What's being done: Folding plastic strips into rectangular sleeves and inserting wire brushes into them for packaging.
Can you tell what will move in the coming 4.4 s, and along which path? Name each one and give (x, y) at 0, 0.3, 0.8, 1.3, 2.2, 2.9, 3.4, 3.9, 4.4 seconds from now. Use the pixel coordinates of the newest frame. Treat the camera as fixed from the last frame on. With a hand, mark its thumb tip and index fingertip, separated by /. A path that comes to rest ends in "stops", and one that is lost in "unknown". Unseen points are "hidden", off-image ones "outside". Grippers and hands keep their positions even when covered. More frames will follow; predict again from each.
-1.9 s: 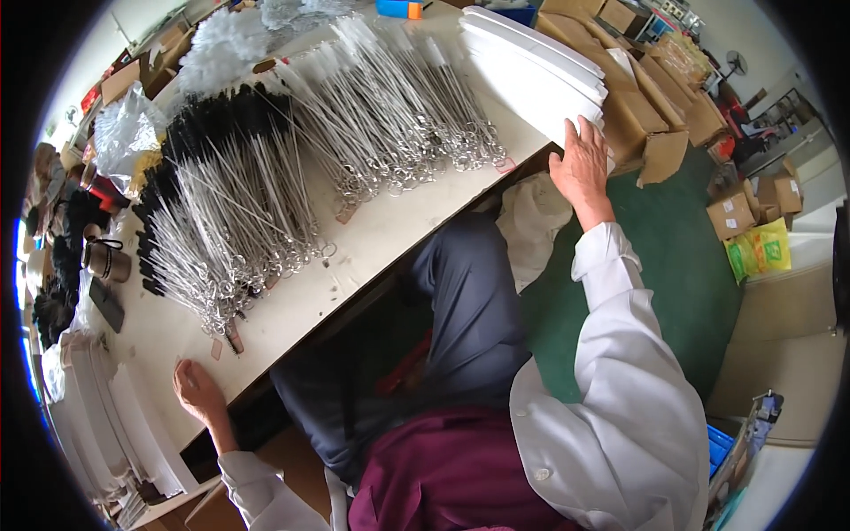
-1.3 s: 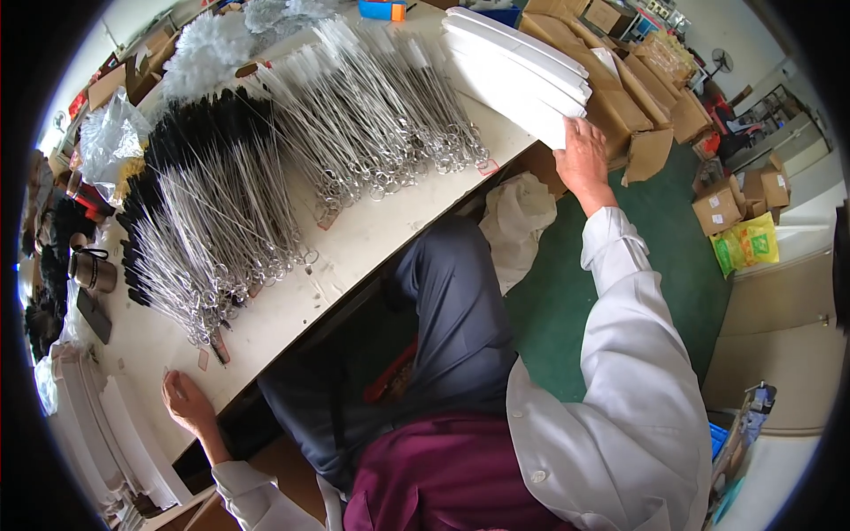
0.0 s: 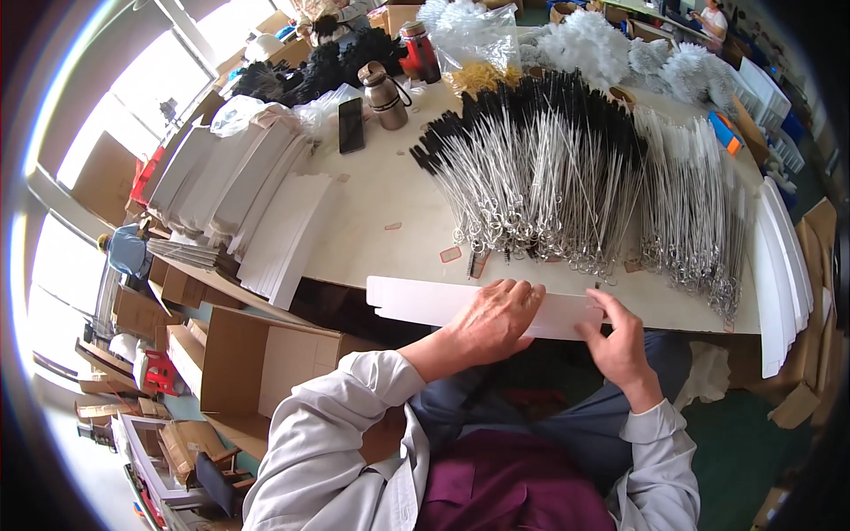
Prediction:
long white sleeve box: (481, 307) (488, 325) (473, 319) (472, 331) (515, 329) (526, 320) (532, 291) (534, 303) (540, 308)
left hand: (530, 338)/(543, 287) (538, 346)/(552, 299) (526, 333)/(542, 294) (521, 343)/(539, 304) (522, 348)/(533, 307) (520, 342)/(527, 297) (520, 307)/(521, 270) (518, 325)/(522, 281) (467, 312)/(483, 282)
right hand: (575, 327)/(586, 291) (582, 327)/(589, 305) (559, 341)/(577, 315) (562, 336)/(563, 328) (563, 356)/(571, 313) (554, 345)/(560, 301) (571, 313)/(568, 280) (554, 330)/(558, 288) (609, 328)/(616, 292)

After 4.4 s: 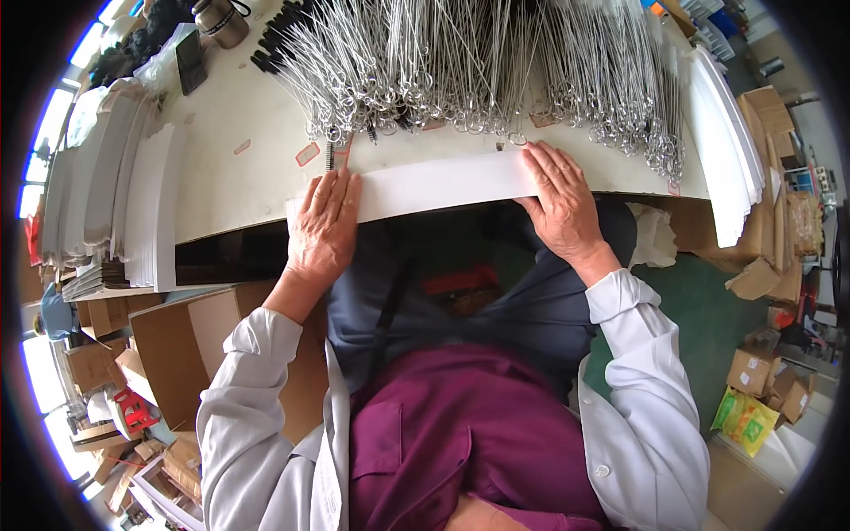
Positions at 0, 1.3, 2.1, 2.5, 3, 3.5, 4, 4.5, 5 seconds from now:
long white sleeve box: (432, 186) (437, 255) (440, 271) (435, 272) (440, 272) (436, 269) (430, 262) (250, 230) (231, 172)
left hand: (347, 215)/(353, 174) (447, 276)/(438, 221) (457, 285)/(436, 238) (454, 280)/(435, 247) (451, 284)/(437, 248) (453, 283)/(432, 244) (446, 276)/(428, 241) (267, 184)/(236, 184) (310, 131)/(287, 114)
right hand: (525, 194)/(526, 151) (456, 270)/(447, 262) (449, 258)/(447, 251) (439, 253)/(446, 252) (449, 245)/(453, 258) (434, 276)/(439, 242) (439, 263)/(438, 233) (503, 170)/(506, 160) (521, 125)/(530, 113)

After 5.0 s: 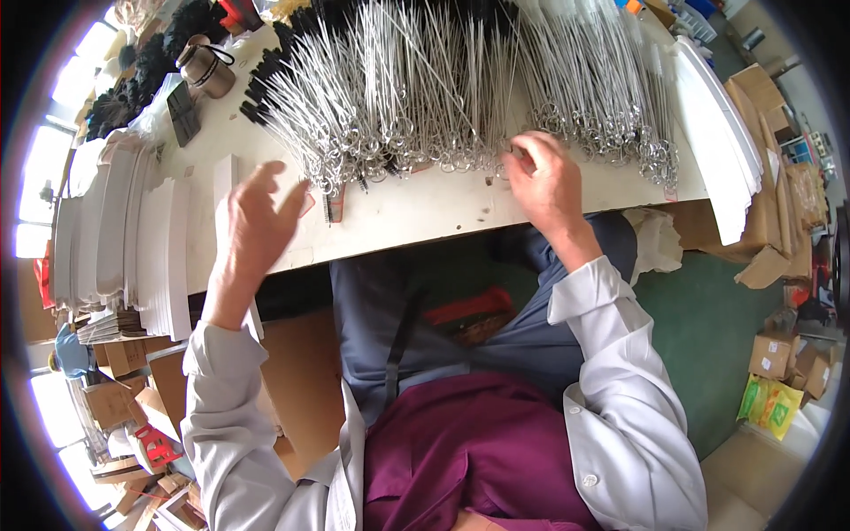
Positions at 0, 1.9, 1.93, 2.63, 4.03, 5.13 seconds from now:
bunch of black-bristled wire brushes: hidden (597, 155) (608, 154) (628, 150) (624, 141) (572, 89)
left hand: (302, 185)/(279, 169) (499, 119)/(494, 78) (500, 118)/(494, 78) (581, 95)/(564, 89) (545, 134)/(538, 132) outside
right hand: (508, 156)/(516, 142) (602, 178)/(573, 185) (615, 183)/(586, 189) (633, 194)/(607, 188) (617, 163)/(594, 165) (565, 93)/(548, 101)

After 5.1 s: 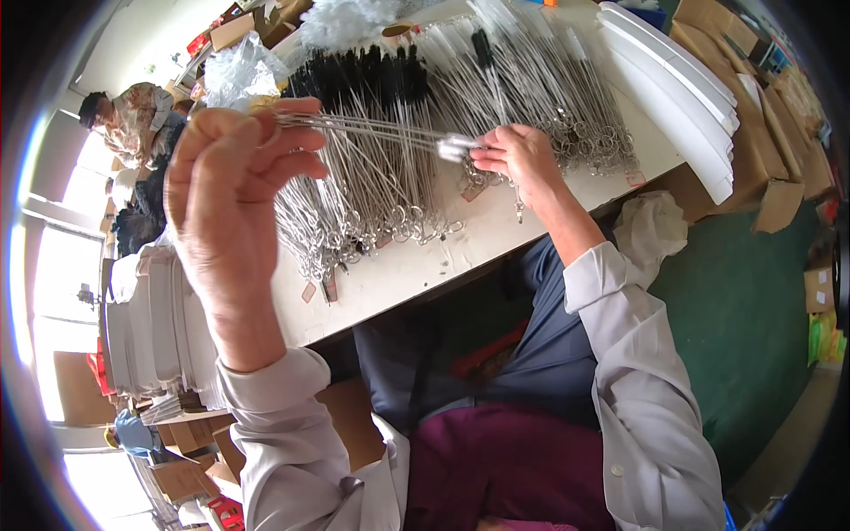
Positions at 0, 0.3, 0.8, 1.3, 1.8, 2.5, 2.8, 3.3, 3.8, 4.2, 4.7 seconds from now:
long white sleeve box: (251, 321) (251, 321) (251, 321) (251, 321) (251, 321) (252, 342) (250, 334) (256, 332) (256, 338) (264, 338) (293, 335)
bunch of black-bristled wire brushes: (502, 117) (519, 109) (405, 261) (406, 277) (408, 293) (391, 329) (385, 365) (396, 355) (401, 352) (403, 350) hidden
bunch of white-bristled wire brushes: (365, 127) (342, 243) (395, 282) (396, 288) (405, 294) (388, 331) (383, 368) (395, 358) (401, 356) (403, 355) hidden
left hand: (233, 128)/(254, 135) (192, 176)/(214, 183) (295, 208)/(305, 220) (312, 235)/(310, 241) (303, 307)/(283, 295) (260, 329)/(267, 317) (250, 313)/(255, 299) (261, 312)/(275, 297) (257, 315)/(270, 301) (271, 312)/(285, 299) (307, 313)/(324, 303)
right hand: (496, 125)/(485, 138) (521, 139)/(499, 146) (435, 282)/(425, 306) (441, 300)/(432, 317) (437, 310)/(437, 328) (426, 343)/(435, 355) (424, 373)/(436, 378) (428, 360)/(441, 361) (433, 354)/(448, 353) (433, 352)/(453, 350) (390, 349)/(400, 346)

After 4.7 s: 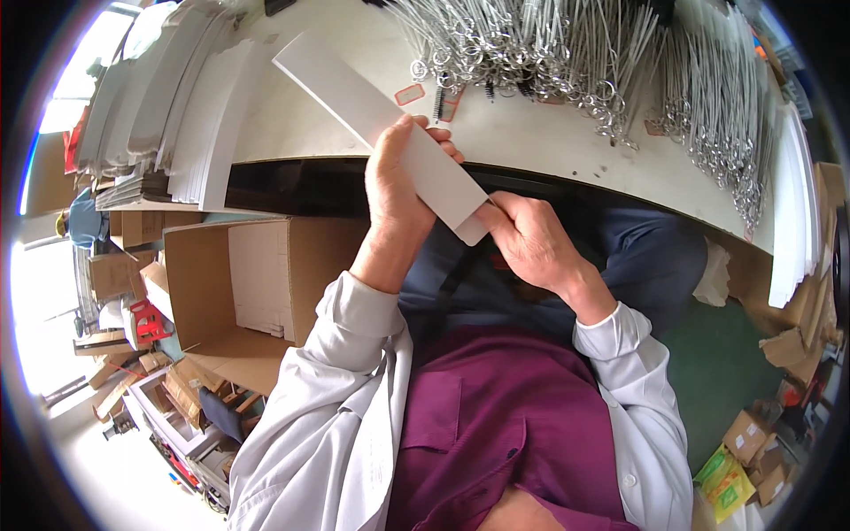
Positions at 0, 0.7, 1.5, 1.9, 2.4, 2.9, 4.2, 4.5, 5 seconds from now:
long white sleeve box: (388, 130) (418, 151) (459, 247) (465, 250) (509, 250) (512, 251) (526, 251) (528, 254) (522, 260)
left hand: (398, 117)/(421, 118) (451, 155)/(484, 157) (493, 256)/(506, 216) (490, 256)/(491, 221) (500, 267)/(498, 229) (507, 275)/(499, 232) (523, 281)/(528, 215) (527, 282)/(537, 217) (530, 278)/(529, 229)
right hand: (479, 215)/(483, 217) (504, 197)/(507, 196) (550, 227)/(561, 206) (574, 222)/(560, 216) (542, 232)/(542, 229) (562, 226)/(568, 225) (562, 256)/(549, 238) (560, 248)/(558, 225) (545, 255)/(543, 245)

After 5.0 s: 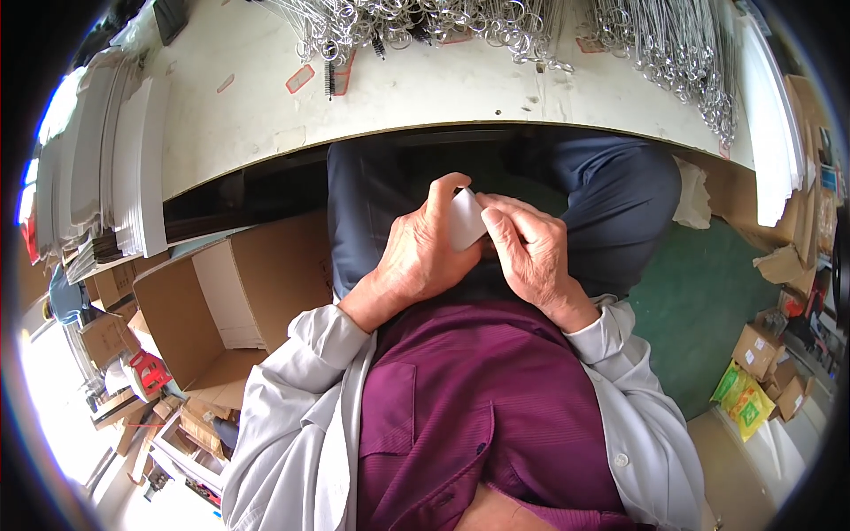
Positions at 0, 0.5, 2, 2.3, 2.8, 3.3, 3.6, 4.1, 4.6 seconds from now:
long white sleeve box: (465, 220) (467, 220) (388, 252) (190, 190) (166, 129) hidden hidden hidden hidden
long white sleeve box: hidden hidden hidden hidden hidden (784, 135) (766, 121) (767, 126) (551, 34)
left hand: (480, 236)/(466, 184) (475, 235)/(460, 188) (390, 261)/(380, 241) (195, 188)/(186, 182) (170, 141)/(150, 127) (242, 105)/(236, 94) (246, 103)/(243, 96) (243, 106)/(240, 98) (384, 149)/(385, 107)
right hand: (487, 210)/(484, 198) (480, 202)/(480, 202) (473, 180)/(467, 151) (502, 103)/(499, 95) (500, 102)/(499, 98) (727, 156)/(741, 150) (752, 191)/(778, 183) (766, 196)/(789, 194) (654, 170)/(687, 118)

